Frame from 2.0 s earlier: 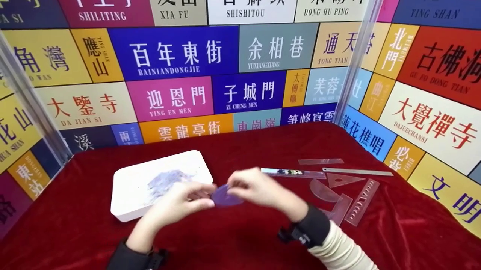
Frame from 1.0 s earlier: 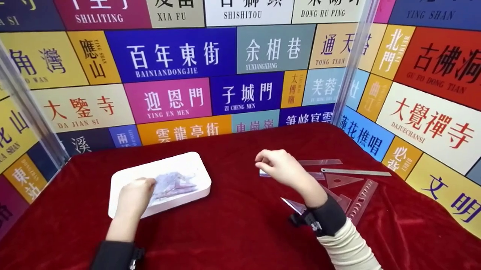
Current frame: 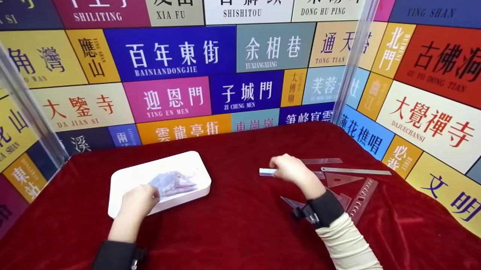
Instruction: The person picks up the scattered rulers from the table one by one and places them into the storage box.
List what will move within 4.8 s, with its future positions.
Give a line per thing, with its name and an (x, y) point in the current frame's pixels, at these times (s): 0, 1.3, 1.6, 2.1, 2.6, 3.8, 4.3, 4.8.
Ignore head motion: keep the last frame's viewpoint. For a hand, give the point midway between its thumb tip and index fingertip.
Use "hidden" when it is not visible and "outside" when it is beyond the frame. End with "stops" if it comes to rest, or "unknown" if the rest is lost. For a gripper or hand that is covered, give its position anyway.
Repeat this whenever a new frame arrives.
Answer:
purple-tinted set square: (295, 205) (294, 205) (294, 202) (280, 185) (230, 179) (155, 178) (163, 187) hidden
left hand: (161, 197) (162, 202) (162, 202) (168, 199) (209, 185) (154, 183) (153, 193) (154, 192)
right hand: (277, 170) (293, 202) (290, 200) (272, 171) (243, 168) (284, 171) (288, 176) (290, 178)

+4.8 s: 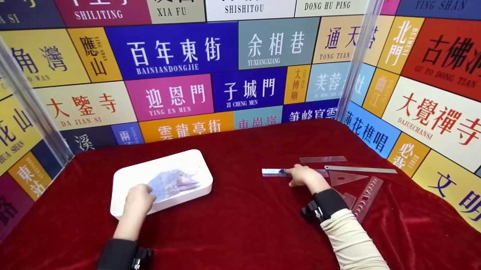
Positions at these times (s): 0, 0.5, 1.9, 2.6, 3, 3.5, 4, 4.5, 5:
ruler with black cartoon pattern: (292, 173) (289, 182) (249, 183) (223, 182) (167, 168) (162, 180) stops
clear plastic protractor: (326, 190) (326, 190) (326, 190) (326, 190) (326, 190) (321, 189) (320, 189) (319, 189) (312, 175)
left hand: (156, 191) (159, 190) (206, 189) (188, 184) (153, 179) (144, 190) (149, 193) (154, 187) (167, 177)
right hand: (293, 177) (297, 180) (266, 177) (260, 176) (306, 168) (323, 178) (326, 186) (326, 185) (312, 164)

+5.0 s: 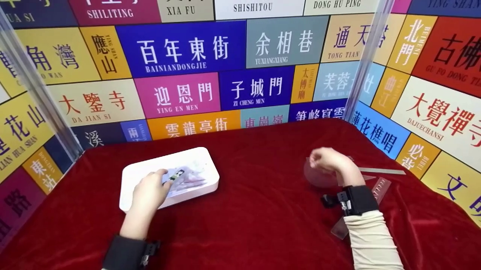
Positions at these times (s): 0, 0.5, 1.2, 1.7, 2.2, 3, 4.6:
clear plastic protractor: (319, 174) (249, 191) (159, 168) (158, 187) hidden hidden hidden
clear set square: (353, 178) (353, 178) (353, 178) (353, 178) (345, 178) (342, 177) (348, 182)
left hand: (175, 174) (233, 191) (165, 169) (149, 177) (154, 185) (160, 190) (164, 195)
right hand: (319, 163) (254, 179) (300, 145) (335, 162) (347, 175) (343, 179) (350, 180)

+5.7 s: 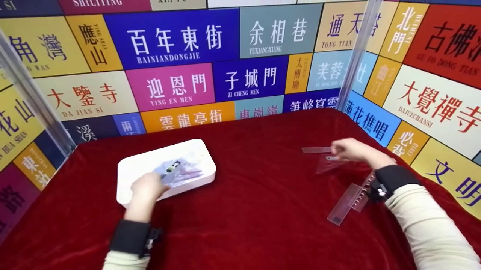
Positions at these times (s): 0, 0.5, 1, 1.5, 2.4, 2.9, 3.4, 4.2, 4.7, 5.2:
clear set square: (331, 163) (248, 169) (192, 155) (161, 181) hidden hidden hidden hidden hidden hidden
clear ruler with wavy cutouts: (364, 192) (364, 192) (364, 192) (364, 192) (370, 195) (367, 191) (303, 161) (186, 145) (152, 157) (154, 156)
left hand: (175, 180) (243, 170) (188, 160) (150, 180) (144, 182) (148, 176) (181, 164) (180, 166) (149, 178) (150, 175)
right hand: (337, 155) (262, 162) (295, 145) (363, 160) (379, 179) (383, 177) (328, 147) (294, 150) (323, 164) (335, 188)

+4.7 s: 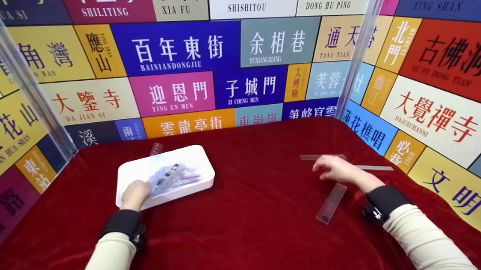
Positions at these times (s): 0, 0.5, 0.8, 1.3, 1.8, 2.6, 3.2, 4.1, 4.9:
clear straight ruler with dark sticker: (331, 203) (331, 204) (330, 205) (334, 206) (263, 181) (165, 150) (162, 175) hidden hidden
steel ruler: (361, 168) (361, 168) (361, 168) (361, 168) (361, 168) (361, 168) (361, 168) hidden (269, 141)
left hand: (149, 182) (150, 180) (155, 180) (160, 178) (225, 172) (166, 159) (155, 184) (184, 181) (202, 164)
right hand: (321, 171) (332, 195) (336, 198) (338, 193) (278, 170) (314, 141) (332, 161) unknown

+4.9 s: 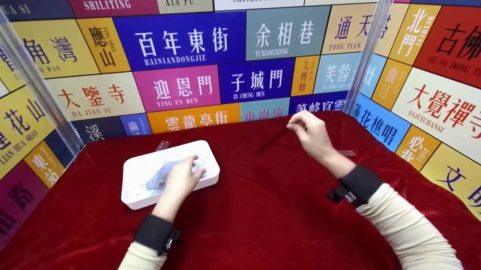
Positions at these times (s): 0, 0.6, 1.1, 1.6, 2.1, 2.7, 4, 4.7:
steel ruler: (275, 138) (248, 149) (187, 126) (180, 172) stops
plain clear straight ruler: (333, 154) (333, 154) (333, 154) (331, 153) (333, 156) (329, 159) (244, 155) (177, 170)
left hand: (207, 160) (217, 160) (177, 161) (157, 182) (169, 172) (170, 183) (224, 174) (169, 172)
right hand: (293, 122) (289, 126) (300, 137) (319, 153) (316, 153) (316, 158) (271, 130) (289, 140)

